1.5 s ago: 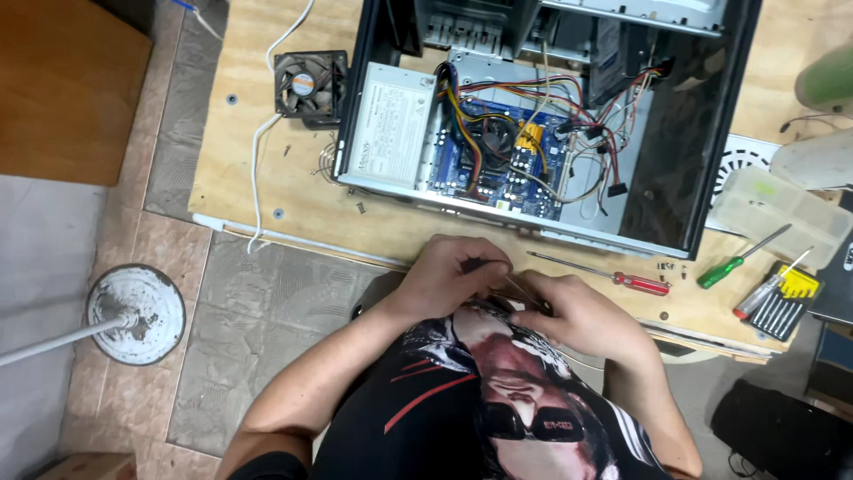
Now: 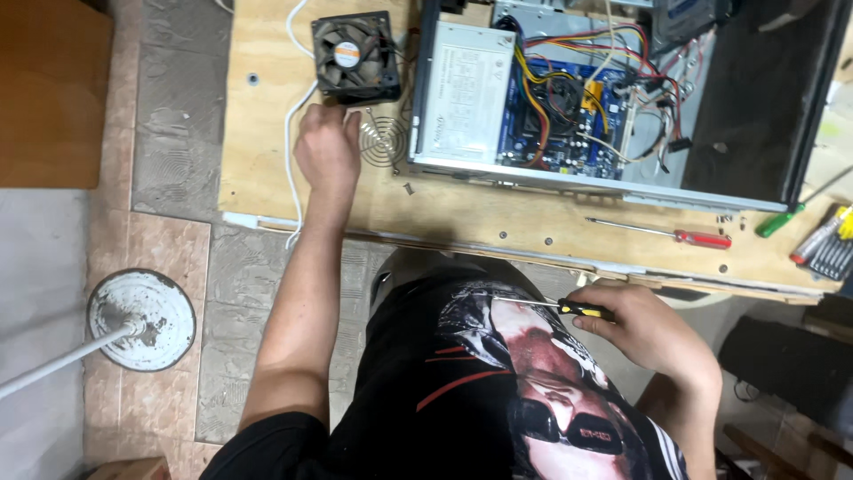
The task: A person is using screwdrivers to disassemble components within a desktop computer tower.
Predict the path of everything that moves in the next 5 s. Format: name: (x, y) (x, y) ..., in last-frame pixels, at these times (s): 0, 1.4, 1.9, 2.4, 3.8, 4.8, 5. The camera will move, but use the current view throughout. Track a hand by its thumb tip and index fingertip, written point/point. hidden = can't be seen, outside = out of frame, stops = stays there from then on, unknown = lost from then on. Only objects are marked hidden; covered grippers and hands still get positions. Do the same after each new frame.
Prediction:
black and yellow screwdriver: (566, 307) (639, 296) (671, 246) (734, 258) (730, 207) (695, 236) (724, 237)
left hand: (360, 119)/(344, 124) (400, 158)/(405, 161) (453, 168)/(458, 185) (491, 110)/(494, 109) (327, 44)/(323, 54) (309, 132)/(312, 133) (332, 141)/(329, 140)
right hand: (573, 323)/(568, 308) (639, 315)/(633, 284) (672, 282)/(693, 256) (746, 298)/(773, 293) (758, 255)/(780, 228) (742, 278)/(752, 235) (766, 281)/(777, 244)

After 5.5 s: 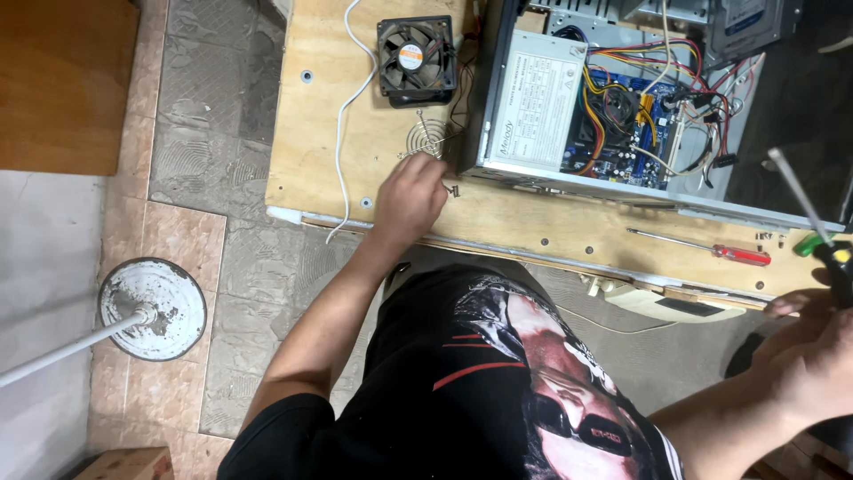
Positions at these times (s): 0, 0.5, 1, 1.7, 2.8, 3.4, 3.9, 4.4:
black and yellow screwdriver: (832, 251) outside outside outside outside (705, 198) (743, 168) (729, 166)
open desktop computer tower: (660, 93) (665, 109) (671, 93) (684, 99) (678, 99) (670, 92) (684, 82) (673, 83)
left hand: (436, 181)/(443, 172) (528, 185)/(495, 75) (566, 148)/(536, 55) (578, 117)/(544, 43) (510, 205)/(504, 206) (526, 205)/(519, 188) (531, 200)/(519, 181) (531, 192)/(524, 202)
right hand: outside/(851, 273) outside outside outside outside (700, 212)/(710, 186) (715, 176)/(751, 170) (695, 175)/(742, 177)

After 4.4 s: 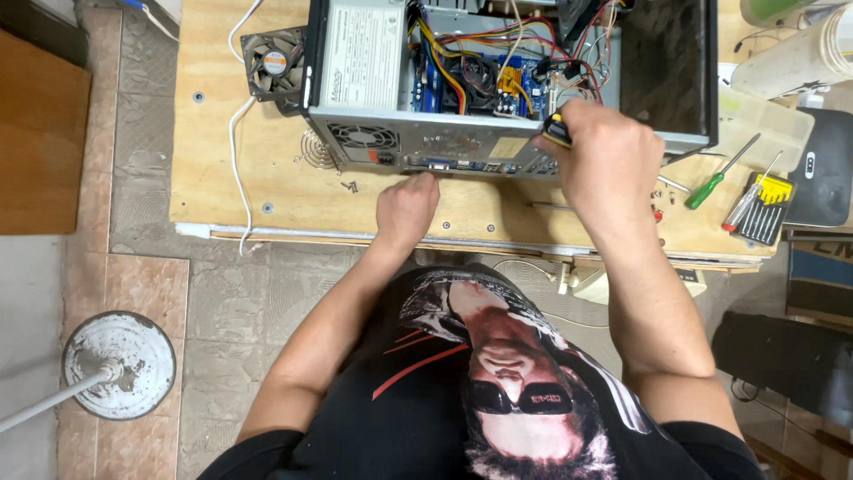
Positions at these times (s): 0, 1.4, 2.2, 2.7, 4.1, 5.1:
black and yellow screwdriver: (562, 131) (757, 11) outside outside outside (454, 118)
open desktop computer tower: (507, 67) (506, 26) (506, 28) (508, 28) (513, 28) (487, 27)
left hand: (432, 188)/(427, 199) outside outside outside outside (382, 231)/(386, 223)
right hand: (540, 144)/(572, 139) outside outside outside outside (449, 128)/(451, 113)

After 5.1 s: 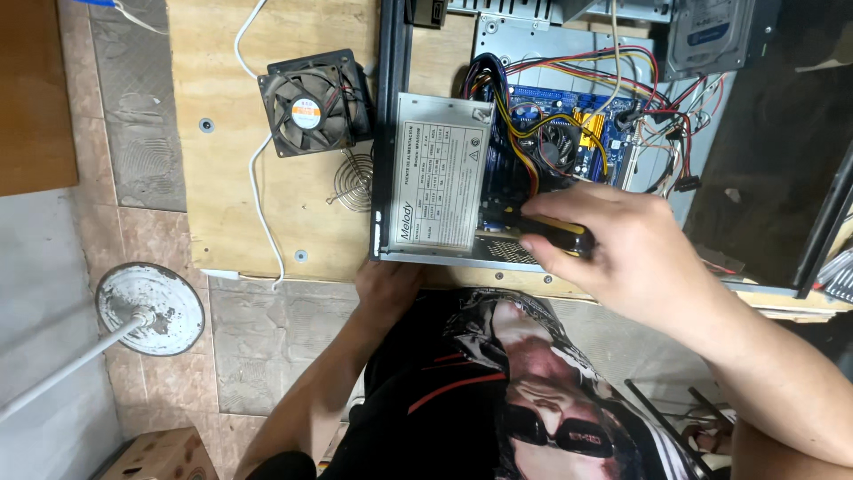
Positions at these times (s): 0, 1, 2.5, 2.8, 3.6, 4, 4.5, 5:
black and yellow screwdriver: (536, 227) (519, 213) (514, 215) (491, 222) (488, 199) (494, 188) (505, 185) (503, 174)
left hand: (415, 254)/(421, 247) (430, 243)/(420, 242) (512, 220)/(489, 213) (485, 217)/(470, 217) (471, 190)/(474, 197) (472, 188)/(510, 143) (468, 184)/(507, 137) (460, 190)/(509, 149)
right hand: (529, 243)/(530, 214) (509, 217)/(513, 199) (484, 236)/(536, 222) (478, 230)/(521, 226) (535, 218)/(509, 206) (520, 216)/(482, 199) (521, 220)/(485, 203) (520, 213)/(487, 193)

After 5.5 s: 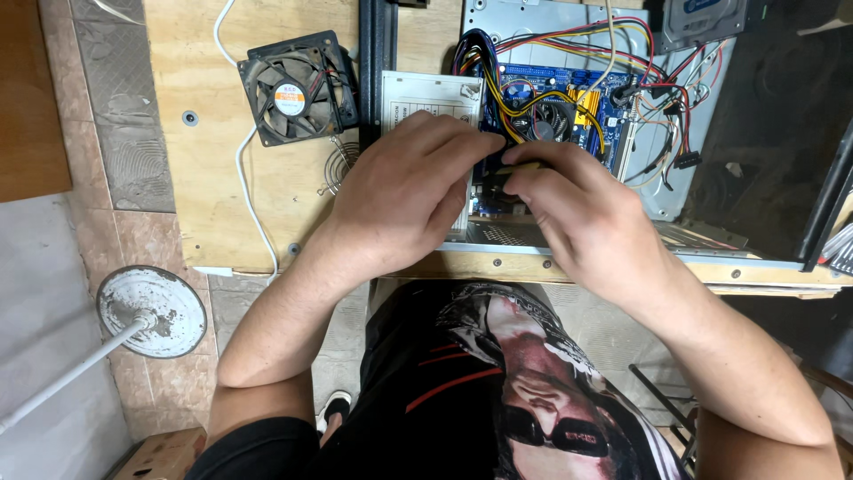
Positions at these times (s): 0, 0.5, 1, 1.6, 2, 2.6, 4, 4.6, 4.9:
black and yellow screwdriver: (507, 171) (520, 195) (395, 171) (426, 179) (424, 174) (428, 171) (425, 164) stops
left hand: (464, 174)/(496, 147) (482, 238)/(483, 192) (385, 207)/(396, 189) (418, 207)/(422, 186) (419, 204)/(422, 183) (420, 203)/(420, 181) (419, 203)/(417, 179) (414, 200)/(414, 181) (412, 197)/(417, 180)
right hand: (535, 189)/(514, 185) (645, 193)/(667, 115) (473, 176)/(489, 189) (467, 178)/(476, 189) (468, 180)/(471, 190) (474, 183)/(471, 194) (489, 186)/(486, 197) (490, 192)/(494, 205) (490, 184)/(500, 202)

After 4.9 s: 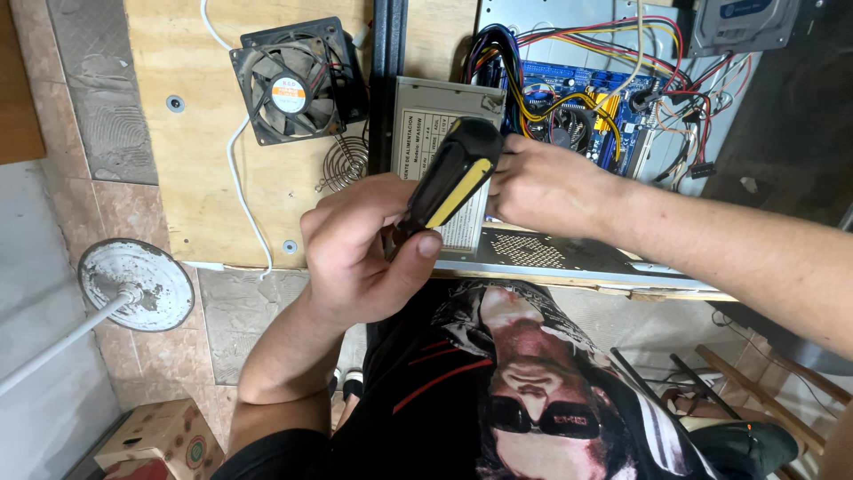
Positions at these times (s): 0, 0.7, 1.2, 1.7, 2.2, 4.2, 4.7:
black and yellow screwdriver: (444, 187) (443, 181) (443, 180) (443, 178) (445, 176) (437, 172) (413, 153)
open desktop computer tower: (616, 113) (616, 113) (616, 113) (616, 113) (616, 113) (616, 113) (612, 136)
left hand: (434, 225)/(439, 204) (430, 226)/(433, 201) (430, 222)/(433, 198) (432, 221)/(436, 197) (435, 222)/(438, 196) (422, 233)/(408, 202) (417, 208)/(415, 189)
right hand: (501, 186)/(510, 205) (500, 187)/(502, 196) (505, 191)/(502, 198) (496, 197)/(498, 199) (492, 197)/(499, 201) outside (688, 275)/(697, 262)

